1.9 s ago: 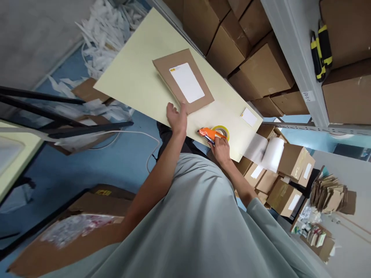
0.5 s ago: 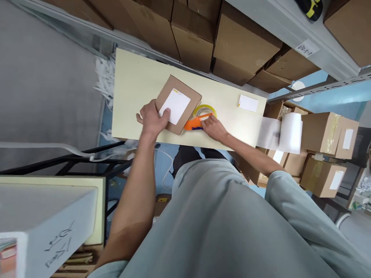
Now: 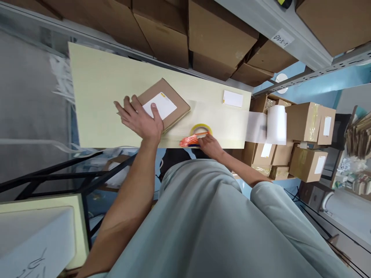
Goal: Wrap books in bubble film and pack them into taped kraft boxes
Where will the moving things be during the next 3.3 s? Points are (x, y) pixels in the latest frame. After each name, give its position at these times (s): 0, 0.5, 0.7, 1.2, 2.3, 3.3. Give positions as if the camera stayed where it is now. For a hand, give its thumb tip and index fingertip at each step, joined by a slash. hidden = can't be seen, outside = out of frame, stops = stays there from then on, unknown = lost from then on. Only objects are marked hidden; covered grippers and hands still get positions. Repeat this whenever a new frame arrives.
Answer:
small flat kraft box: (162, 107) (167, 112) (161, 111) (146, 114) (154, 118) (158, 138)
orange tape dispenser: (196, 137) (208, 109) (201, 112) (187, 137) (209, 103) outside
left hand: (156, 101)/(147, 95) (169, 107)/(157, 94) (157, 100)/(149, 92) (179, 110)/(166, 97) (189, 121)/(177, 102) outside
right hand: (201, 143)/(202, 142) (211, 115)/(210, 114) (206, 117)/(201, 117) (188, 145)/(187, 144) (207, 109)/(209, 105) outside

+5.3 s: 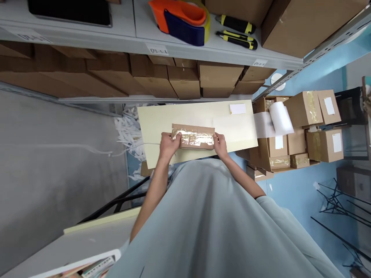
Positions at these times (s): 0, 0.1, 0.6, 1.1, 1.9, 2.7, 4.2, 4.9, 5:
small flat kraft box: (193, 137) (192, 137) (190, 140) (197, 130) stops
white adhesive label: (238, 109) (238, 109) (238, 109) (238, 109) (238, 109) (235, 107) (219, 123) (194, 126) (192, 126)
left hand: (180, 133)/(173, 133) (181, 134)/(174, 134) (186, 138)/(180, 136) unknown
right hand: (214, 134)/(211, 132) (213, 134)/(211, 132) (202, 139)/(210, 137) (214, 138)/(218, 138) (233, 114)/(229, 114) (235, 108)/(234, 109) (219, 134)/(215, 128) (188, 128)/(199, 138) (185, 128)/(199, 138)

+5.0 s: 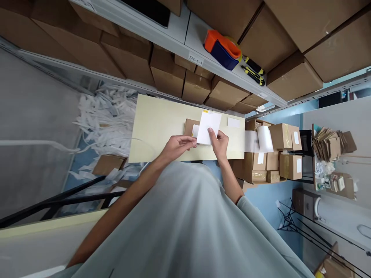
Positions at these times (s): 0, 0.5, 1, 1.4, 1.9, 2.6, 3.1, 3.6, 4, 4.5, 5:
white adhesive label: (209, 127) (208, 128) (203, 133) (201, 132) (207, 132) (211, 130) (211, 137) (214, 143) (223, 136) (207, 140) (202, 134)
left hand: (199, 143)/(197, 143) (201, 142)/(198, 141) (202, 138)/(198, 139) (188, 135)/(188, 136) unknown
right hand: (209, 127)/(212, 139) (208, 127)/(208, 138) (201, 136)/(201, 138) (205, 132)/(205, 135) (216, 135)/(215, 138) (213, 141)/(211, 143) (215, 149)/(212, 150) (222, 141)/(220, 144) (227, 139)/(227, 143) (219, 142)/(218, 145) (213, 133)/(212, 136)

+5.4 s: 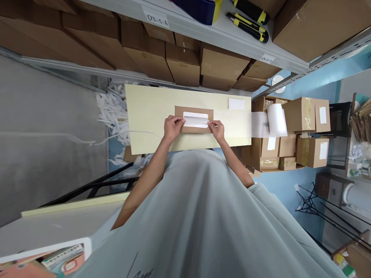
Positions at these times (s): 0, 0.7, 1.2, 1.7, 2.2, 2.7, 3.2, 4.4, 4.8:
small flat kraft box: (194, 120) (194, 120) (194, 120) (194, 120) (194, 120) (200, 115) (273, 150) (296, 143) (294, 143)
white adhesive label: (196, 121) (195, 119) (193, 119) (196, 120) (196, 120) (204, 116) (275, 152) (300, 143) (299, 143)
left hand: (185, 120)/(184, 123) (186, 119)/(186, 118) (206, 125)/(205, 114) (194, 123)/(191, 111) (184, 124)/(184, 114) (185, 119)/(181, 113) (265, 142)/(268, 135) (260, 132)/(259, 127) (231, 127)/(222, 126)
right hand: (208, 120)/(208, 123) (201, 123)/(204, 115) (203, 124)/(203, 114) (204, 121)/(208, 111) (206, 121)/(208, 113) (210, 128)/(212, 125) (275, 170)/(277, 166) (295, 146)/(296, 143) (272, 124)/(280, 121)

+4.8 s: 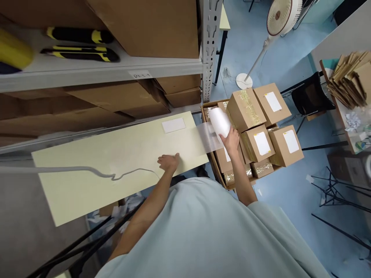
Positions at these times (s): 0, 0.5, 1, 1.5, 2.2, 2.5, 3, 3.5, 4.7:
white bubble film roll: (220, 124) (203, 126) (199, 134) (197, 136) (198, 140) stops
right hand: (221, 133)/(231, 126) (204, 138)/(216, 127) (195, 144)/(208, 137) (197, 152)/(203, 140) (178, 155)/(181, 143) (148, 169)/(150, 159) outside/(8, 254) outside outside

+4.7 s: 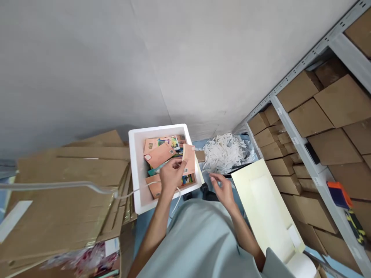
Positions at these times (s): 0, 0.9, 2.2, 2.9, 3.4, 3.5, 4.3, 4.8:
small pink book: (188, 159) (301, 205) (308, 211) (315, 216) (312, 217) (311, 219) (310, 221) (313, 223)
left hand: (186, 160)/(185, 163) (304, 213)/(304, 208) (309, 208)/(304, 204) (321, 214)/(315, 210) (319, 220)/(305, 208) (317, 220)/(304, 211) (316, 223)/(307, 215) (315, 219)/(312, 219)
right hand: (213, 178)/(208, 176) (314, 217)/(301, 210) (318, 224)/(315, 220) (330, 233)/(317, 222) (325, 234)/(319, 226) (324, 235)/(317, 227) (325, 236)/(319, 228) (329, 237)/(318, 230)

